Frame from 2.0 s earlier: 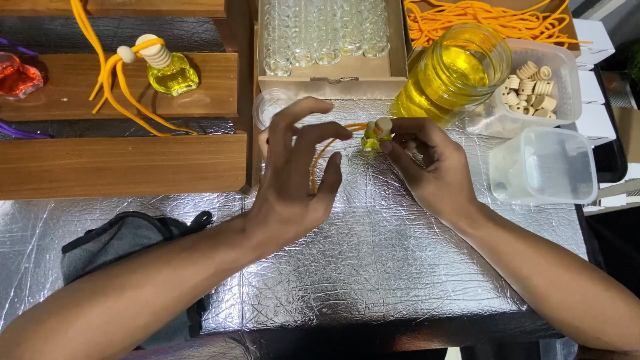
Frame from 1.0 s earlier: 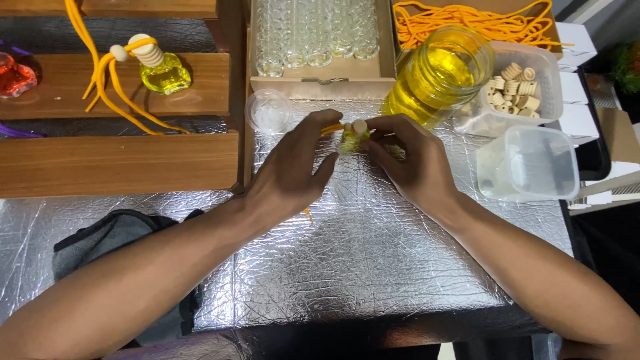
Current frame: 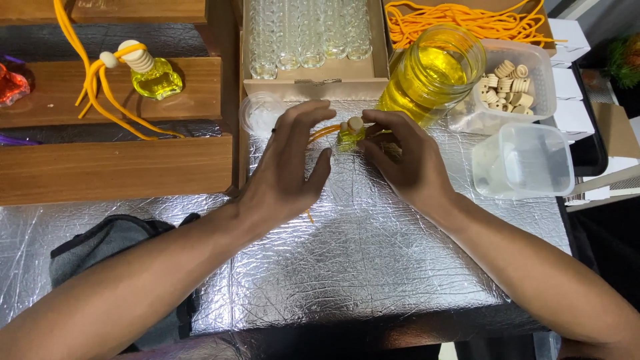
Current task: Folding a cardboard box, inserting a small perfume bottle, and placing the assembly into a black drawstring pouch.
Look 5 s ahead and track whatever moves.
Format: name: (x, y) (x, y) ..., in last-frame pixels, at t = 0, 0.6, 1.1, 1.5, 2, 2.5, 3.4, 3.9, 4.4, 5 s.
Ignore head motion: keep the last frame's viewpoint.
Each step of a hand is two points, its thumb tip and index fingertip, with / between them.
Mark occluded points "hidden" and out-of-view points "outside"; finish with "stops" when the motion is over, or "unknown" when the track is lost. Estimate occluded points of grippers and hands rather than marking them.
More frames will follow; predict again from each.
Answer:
small brown and white folding cardboard box: hidden hidden hidden hidden hidden (628, 191) outside (597, 255) (344, 199) (342, 184)
left hand: (325, 151)/(336, 111) (357, 218)/(380, 214) (371, 225)/(393, 224) (375, 229)/(395, 222) (384, 222)/(397, 219) (372, 218)/(385, 217) (356, 213)/(367, 214) (329, 196)/(350, 193) (321, 165)/(324, 143) (318, 153)/(313, 141)
right hand: (362, 147)/(364, 112) (403, 146)/(400, 135) outside outside (612, 188)/(612, 194) outside outside outside (401, 131)/(396, 118) (370, 162)/(376, 139)

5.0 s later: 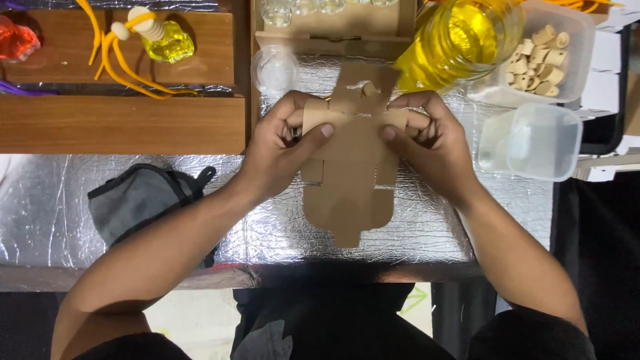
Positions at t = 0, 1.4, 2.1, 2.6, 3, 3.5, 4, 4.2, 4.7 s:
small brown and white folding cardboard box: (352, 155) (356, 145) (359, 144) (357, 149) (358, 164) (358, 175) (358, 180) (356, 181) (361, 185)
left hand: (331, 127)/(327, 112) (323, 117)/(325, 102) (331, 130)/(330, 108) (330, 129)/(330, 109) (335, 136)/(331, 118) (333, 133)/(341, 110) (338, 138)/(351, 127) stops
right hand: (383, 133)/(392, 108) (394, 131)/(395, 103) (391, 128)/(396, 110) (391, 130)/(391, 112) (395, 127)/(393, 124) (399, 125)/(396, 123) (383, 132)/(388, 126) (401, 122)/(385, 125) (403, 124)/(393, 130)

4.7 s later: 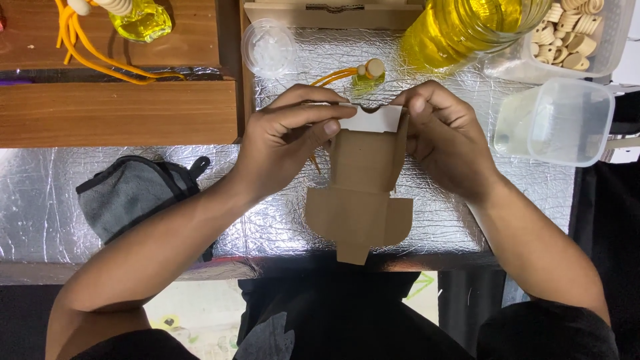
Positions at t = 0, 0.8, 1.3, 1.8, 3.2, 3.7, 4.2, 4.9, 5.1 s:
small brown and white folding cardboard box: (364, 175) (343, 197) (386, 198) (379, 157) (376, 159) (383, 155) (391, 143) (386, 89) (394, 78)
left hand: (337, 126)/(350, 112) (346, 147)/(343, 133) (345, 211)/(340, 184) (354, 182)/(341, 166) (346, 176)/(335, 169) (349, 172)/(337, 167) (349, 165)/(338, 167) (339, 163)/(292, 113) (350, 175)/(326, 140)
right hand: (411, 106)/(400, 113) (377, 157)/(376, 145) (378, 165)/(379, 157) (393, 140)/(385, 137) (354, 215)/(359, 138) (361, 191)/(366, 145) (363, 179)/(380, 115) (397, 168)/(429, 104) (415, 159)/(448, 95)

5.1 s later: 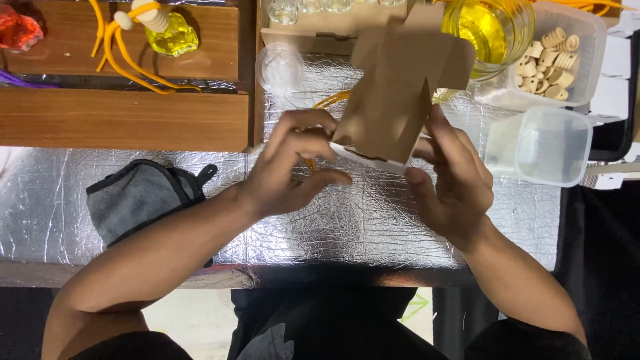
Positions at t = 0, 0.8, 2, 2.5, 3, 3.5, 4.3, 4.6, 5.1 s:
small brown and white folding cardboard box: (395, 98) (386, 88) (374, 95) (371, 102) (366, 117) (358, 119) (390, 104) (380, 97) (368, 102)
left hand: (352, 184)/(332, 151) (334, 150)/(325, 102) (341, 148)/(331, 97) (337, 140)/(336, 117) (327, 137)/(329, 135) (322, 154)/(321, 155) (338, 193)/(335, 208) (334, 140)/(327, 96) (344, 133)/(345, 113)
right hand: (413, 170)/(443, 115) (378, 169)/(423, 96) (406, 138)/(402, 115) (408, 135)/(400, 115) (409, 139)/(400, 120) (396, 142)/(387, 121) (441, 125)/(435, 108) (427, 130)/(422, 111) (405, 136)/(396, 121)

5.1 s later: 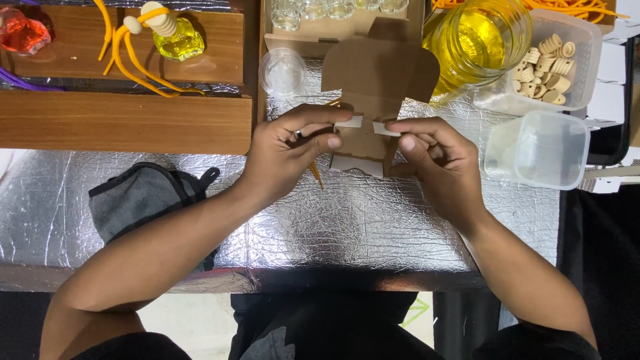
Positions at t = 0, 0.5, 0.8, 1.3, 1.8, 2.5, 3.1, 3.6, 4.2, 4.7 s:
small yellow perfume bottle with wooden cap and orange cord: hidden (369, 100) (369, 100) (369, 100) (369, 100) (369, 100) (360, 141) (353, 170) (361, 195) (357, 193)
small brown and white folding cardboard box: (370, 107) (360, 145) (371, 143) (368, 161) (372, 149) (366, 143) (355, 131) (358, 128) (358, 114) (353, 116)
left hand: (346, 137)/(348, 117) (338, 138)/(335, 105) (334, 130)/(348, 108) (333, 145)/(346, 127) (334, 145)/(350, 116) (332, 152)/(331, 134) (323, 145)/(313, 103) (313, 129)/(314, 102) (339, 139)/(316, 80) (331, 156)/(347, 132)
right hand: (406, 140)/(397, 125) (407, 143)/(399, 125) (411, 129)/(390, 117) (406, 151)/(395, 140) (411, 146)/(394, 129) (362, 147)/(380, 88) (366, 156)/(366, 142) (348, 203)/(337, 186) (375, 194)/(362, 178) (373, 197)/(358, 183)

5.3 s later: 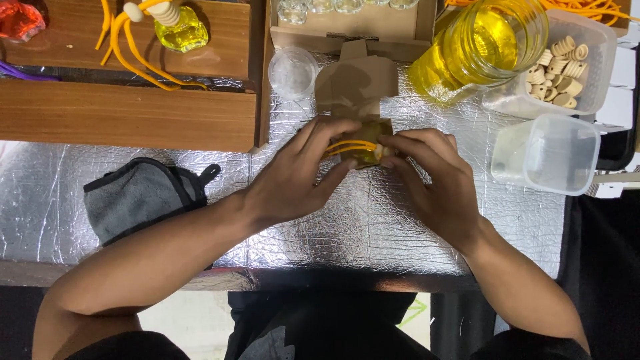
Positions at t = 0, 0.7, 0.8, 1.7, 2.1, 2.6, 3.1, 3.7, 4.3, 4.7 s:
left hand: (353, 164)/(356, 125) (356, 190)/(357, 123) (355, 188)/(358, 125) (353, 186)/(355, 129) (349, 183)/(355, 124) (349, 184)/(359, 128) (342, 158)/(342, 126) (348, 162)/(356, 161) (342, 169)/(364, 158) (344, 172)/(363, 164)
right hand: (387, 161)/(384, 139) (380, 154)/(379, 142) (386, 151)/(385, 142) (385, 175)/(376, 153) (400, 162)/(391, 123) (398, 164)/(389, 124) (383, 183)/(365, 168) (376, 178)/(361, 165) (379, 175)/(369, 174) (367, 174)/(349, 187)

